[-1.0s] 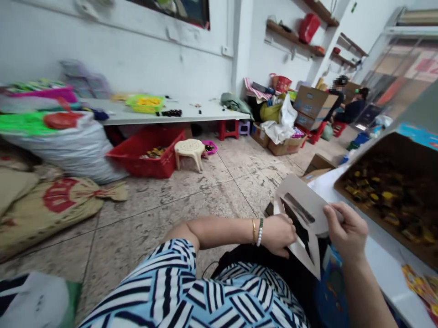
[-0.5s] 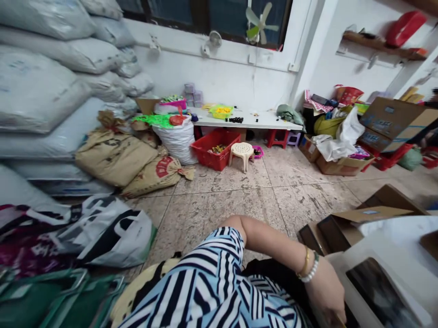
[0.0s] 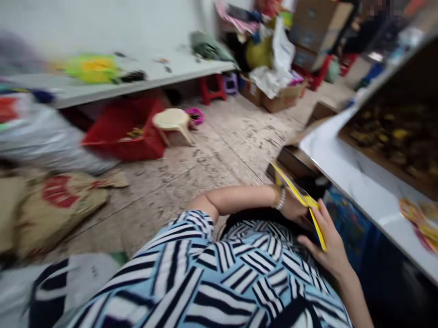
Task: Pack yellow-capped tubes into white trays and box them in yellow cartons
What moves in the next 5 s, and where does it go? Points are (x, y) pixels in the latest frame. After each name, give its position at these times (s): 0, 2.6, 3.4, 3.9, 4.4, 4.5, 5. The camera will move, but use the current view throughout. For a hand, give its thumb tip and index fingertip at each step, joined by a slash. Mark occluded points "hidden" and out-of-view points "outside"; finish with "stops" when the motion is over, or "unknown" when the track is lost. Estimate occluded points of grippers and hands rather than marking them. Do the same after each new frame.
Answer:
yellow windowed carton with white interior: (301, 200) (305, 232) (303, 219) (307, 216) (303, 217) (303, 215) (297, 218)
left hand: (304, 224)/(309, 221) (285, 219)/(296, 196) (286, 204)/(288, 189) (292, 213)/(294, 184) (292, 218)/(296, 187) (292, 217)/(294, 186) (292, 213)/(297, 195)

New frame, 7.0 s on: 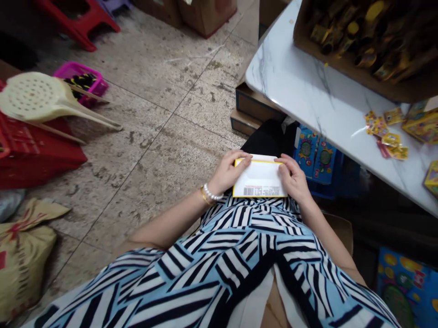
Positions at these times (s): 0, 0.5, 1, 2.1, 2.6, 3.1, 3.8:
yellow windowed carton with white interior: (260, 177) (285, 199) outside (321, 107) outside outside outside
left hand: (251, 162)/(251, 160) (248, 188)/(257, 176) (258, 163)/(262, 155) (281, 150)/(286, 145) (261, 151)/(266, 149) (219, 141)/(221, 141) (263, 132)/(262, 131)
right hand: (283, 165)/(277, 161) (311, 175)/(293, 166) outside (296, 168)/(366, 143) outside unknown

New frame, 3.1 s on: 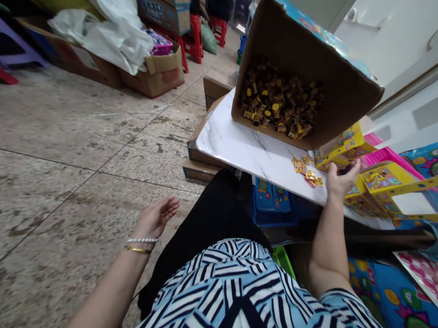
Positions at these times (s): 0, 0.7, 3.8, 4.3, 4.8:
yellow windowed carton with white interior: (383, 147) (364, 141) (215, 121) (222, 128) (239, 135)
left hand: (173, 200)/(175, 199) (221, 187)/(220, 185) (195, 94)/(173, 65) (203, 126)/(204, 105) unknown

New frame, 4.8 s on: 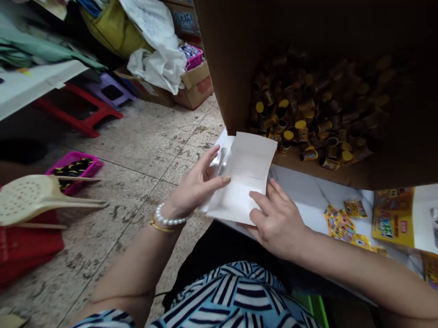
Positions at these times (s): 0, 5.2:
yellow windowed carton with white interior: (241, 179) (184, 209)
right hand: (244, 225)/(255, 217) (255, 144)/(257, 132)

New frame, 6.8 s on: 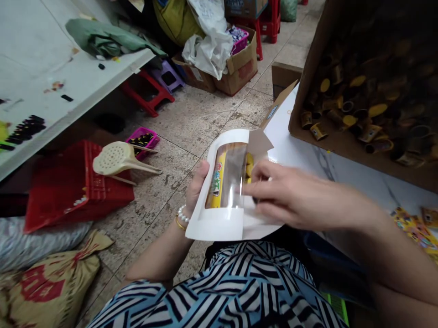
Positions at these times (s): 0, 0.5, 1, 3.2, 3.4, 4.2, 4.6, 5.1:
yellow windowed carton with white interior: (233, 187) (233, 190) (233, 193) hidden hidden (277, 158) (288, 165) (298, 172)
yellow-capped tube: (249, 159) (245, 160) (242, 161) hidden hidden (282, 136) (287, 144) hidden
yellow-capped tube: (248, 170) (246, 172) (243, 174) hidden hidden (280, 150) (284, 156) (299, 154)
yellow-capped tube: hidden hidden (244, 187) hidden hidden (280, 163) (287, 165) (303, 163)
yellow-capped tube: hidden hidden (243, 202) hidden hidden (282, 175) (293, 175) (312, 175)
yellow-capped tube: hidden hidden (270, 165) hidden hidden (283, 189) (295, 189) (315, 190)
yellow-capped tube: hidden hidden hidden (274, 164) (281, 156) hidden hidden (291, 135)
right hand: (262, 200)/(248, 199) (298, 134)/(304, 129) (271, 177)/(264, 163) (268, 167)/(264, 162) (274, 156)/(280, 150) (300, 127)/(298, 123) (292, 133)/(289, 141) (292, 141)/(290, 131)

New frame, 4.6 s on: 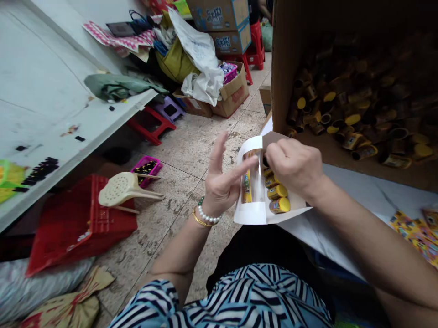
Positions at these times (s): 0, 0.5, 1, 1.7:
yellow windowed carton with white interior: (270, 182) (277, 189) (266, 176) hidden
yellow-capped tube: (270, 172) (279, 171) (286, 167) (286, 167)
yellow-capped tube: (272, 181) (283, 180) stops
yellow-capped tube: (276, 192) (289, 192) (283, 193) (283, 193)
yellow-capped tube: (279, 206) (293, 207) (281, 207) (281, 207)
yellow-capped tube: hidden (272, 153) (271, 155) (281, 145)
left hand: (248, 176)/(251, 162) (259, 253)/(275, 188) (234, 198)/(243, 207) unknown
right hand: (271, 152)/(272, 158) (273, 158)/(270, 150) (273, 156)/(270, 146) (281, 151)/(282, 142)

